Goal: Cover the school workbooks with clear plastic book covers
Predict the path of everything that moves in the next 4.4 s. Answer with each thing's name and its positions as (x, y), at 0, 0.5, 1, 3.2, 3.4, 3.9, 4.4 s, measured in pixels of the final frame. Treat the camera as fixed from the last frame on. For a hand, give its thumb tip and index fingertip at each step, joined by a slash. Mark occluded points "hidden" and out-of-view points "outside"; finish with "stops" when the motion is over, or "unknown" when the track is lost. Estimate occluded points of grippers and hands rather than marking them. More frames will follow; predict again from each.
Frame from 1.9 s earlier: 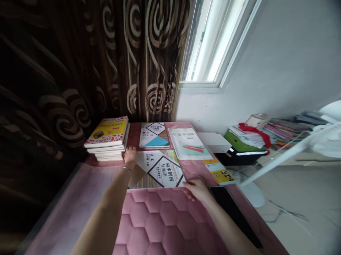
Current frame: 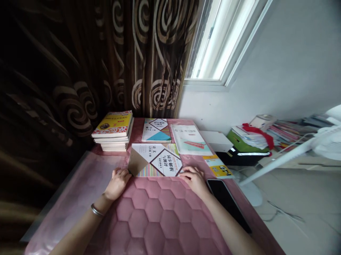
left hand: (128, 176)/(132, 178) (126, 176)/(132, 178) (126, 175)/(130, 173) (141, 155)/(139, 150) (139, 161)/(142, 158) (148, 180)/(151, 178) (143, 179)/(144, 180)
right hand: (182, 175)/(180, 176) (187, 174)/(181, 174) (179, 161)/(180, 165) (176, 170)/(175, 174) (177, 171)/(176, 173) (158, 177)/(156, 178) (168, 178)/(167, 180)

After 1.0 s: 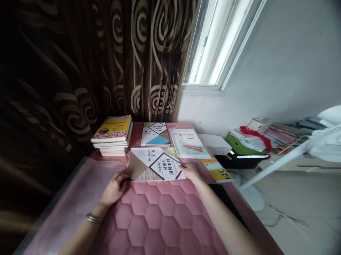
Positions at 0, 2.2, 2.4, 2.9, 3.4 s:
left hand: (124, 181)/(129, 178) (140, 160)/(138, 154) (138, 165)/(141, 163) (147, 185)/(150, 183) (142, 184)/(143, 186)
right hand: (178, 166)/(179, 170) (175, 175)/(174, 179) (176, 176)/(175, 178) (157, 183)/(155, 183) (167, 184)/(166, 185)

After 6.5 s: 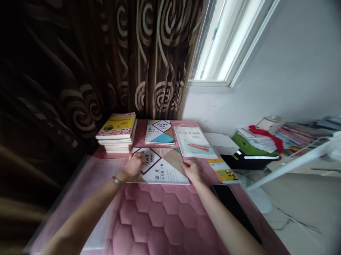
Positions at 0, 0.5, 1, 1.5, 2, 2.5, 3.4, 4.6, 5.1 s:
white Chinese workbook with tan triangle: (158, 164) (157, 166) (158, 165) (157, 165) (157, 165) (156, 165) (162, 174) (160, 169) (160, 170)
left hand: (143, 163)/(145, 164) (149, 184)/(149, 187) (139, 182)/(138, 187) (128, 183)/(129, 185) (138, 185)/(140, 184) (162, 185)/(163, 186) (141, 175)/(146, 174) (139, 190)/(141, 188) (140, 189)/(140, 194)
right hand: (184, 163)/(182, 162) (150, 185)/(151, 186) (180, 184)/(178, 186) (187, 184)/(185, 186) (186, 173)/(185, 174) (188, 170)/(187, 168) unknown

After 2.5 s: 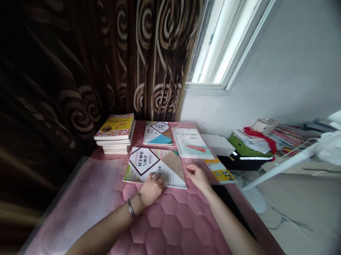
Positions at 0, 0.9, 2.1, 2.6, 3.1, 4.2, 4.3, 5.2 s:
white Chinese workbook with tan triangle: (155, 166) (161, 175) (159, 170) (159, 171) (168, 167) (191, 141) stops
left hand: (161, 186)/(161, 187) (140, 175)/(144, 175) (138, 191)/(139, 189) (139, 190)/(139, 194) (145, 191)/(144, 196) (181, 158)/(182, 152) stops

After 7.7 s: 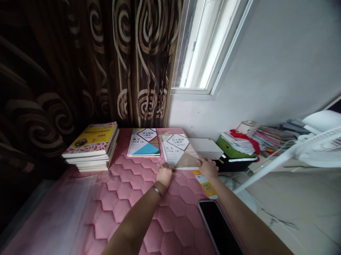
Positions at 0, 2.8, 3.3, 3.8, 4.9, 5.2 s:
clear plastic book cover: (55, 217) (99, 236) (130, 224) (151, 224) (141, 210) (141, 212)
left hand: (167, 170)/(170, 169) (147, 209)/(148, 217) (112, 205)/(113, 192) (104, 202)/(105, 202) (88, 183)/(89, 184) (84, 180)/(86, 182)
right hand: (197, 161)/(197, 156) (160, 184)/(149, 182) (172, 184)/(172, 183) (197, 184)/(197, 182) (206, 201)/(208, 199) (206, 197)/(207, 195)

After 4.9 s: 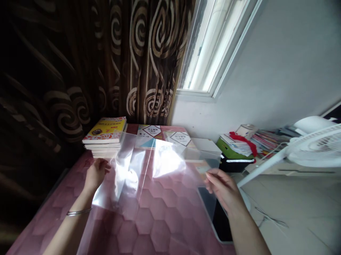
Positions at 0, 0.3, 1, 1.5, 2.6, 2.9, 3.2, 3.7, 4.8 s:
clear plastic book cover: (152, 184) (153, 185) (144, 196) (138, 212) (157, 203) (157, 205) (159, 206) (165, 207) (166, 175)
left hand: (107, 163)/(107, 164) (104, 161)/(104, 163) (111, 152)/(110, 155) (95, 188)/(95, 192) (204, 193)/(209, 190) (188, 212)/(196, 191) (157, 201)/(159, 187) (165, 222)/(167, 200) (106, 170)/(102, 172)
right hand: (206, 175)/(207, 177) (206, 171)/(207, 172) (203, 196)/(203, 199) (173, 207)/(157, 203) unknown

